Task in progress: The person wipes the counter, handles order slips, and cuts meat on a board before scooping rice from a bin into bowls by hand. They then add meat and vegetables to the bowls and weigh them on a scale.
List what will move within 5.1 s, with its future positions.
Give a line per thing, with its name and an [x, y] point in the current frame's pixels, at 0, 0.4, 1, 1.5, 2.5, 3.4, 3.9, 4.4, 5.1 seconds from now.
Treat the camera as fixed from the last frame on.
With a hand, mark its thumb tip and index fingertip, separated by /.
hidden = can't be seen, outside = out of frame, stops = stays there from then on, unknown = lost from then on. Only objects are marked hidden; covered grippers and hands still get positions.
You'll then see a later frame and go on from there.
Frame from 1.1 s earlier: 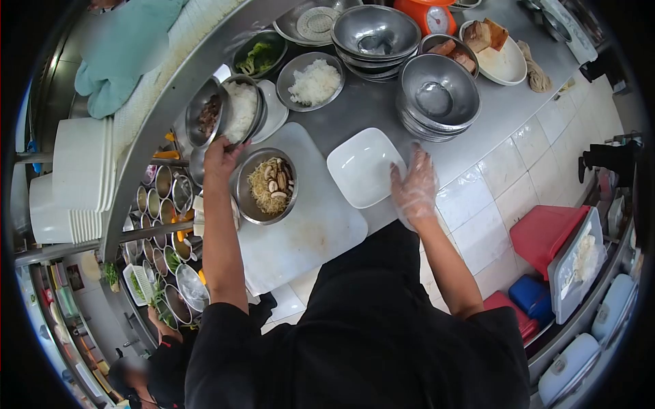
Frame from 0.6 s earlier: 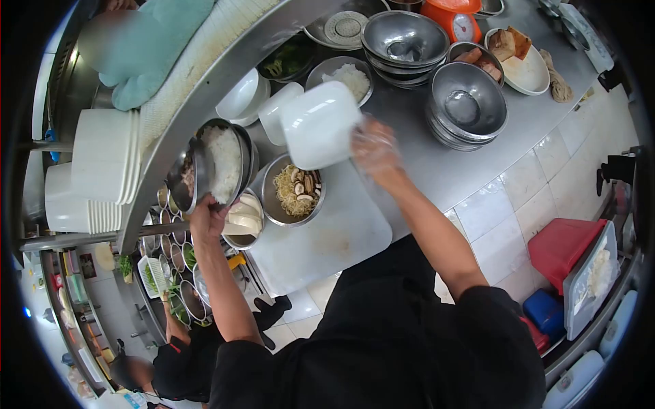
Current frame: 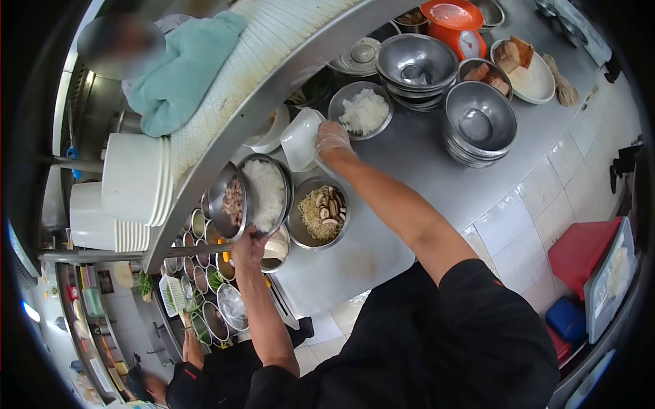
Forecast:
white square dish: [304, 140] [312, 133] [329, 143] hidden hidden hidden hidden hidden hidden
stacked steel bowls of rice and meat: [250, 196] [270, 161] [291, 134] [299, 138] hidden hidden hidden hidden hidden
left hand: [251, 224]/[253, 213] [266, 189]/[268, 178] [285, 159]/[285, 156] [284, 164]/[288, 166] [576, 165]/[574, 168] unknown
right hand: [320, 134]/[321, 132] [320, 132]/[330, 128] [362, 165]/[364, 162] [401, 205]/[401, 197] [605, 169]/[587, 159] [631, 172]/[632, 172] unknown

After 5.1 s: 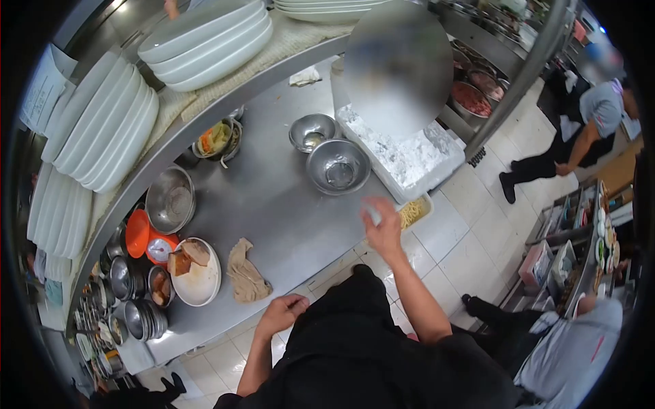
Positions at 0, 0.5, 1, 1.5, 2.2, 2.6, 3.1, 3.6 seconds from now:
steel mixing bowl: [338, 167] [337, 170] [337, 168] [317, 168] [248, 276] [148, 307] [129, 242] [130, 245]
handful of raw red meat: hidden hidden [470, 102] [475, 92] [233, 297] [155, 315] [127, 244] [125, 248]
left hand: [306, 297]/[304, 299] [315, 175]/[308, 178] [309, 174]/[304, 177] [295, 182]/[294, 185] [239, 303]/[241, 297] [149, 326]/[151, 327] [123, 252]/[124, 252] [120, 254]/[125, 256]
right hand: [370, 209]/[372, 198] [461, 90]/[472, 83] [464, 95]/[475, 88] [475, 73]/[470, 72] [237, 285]/[220, 286] [157, 303]/[155, 299] [171, 281]/[173, 281] [167, 291]/[166, 289]

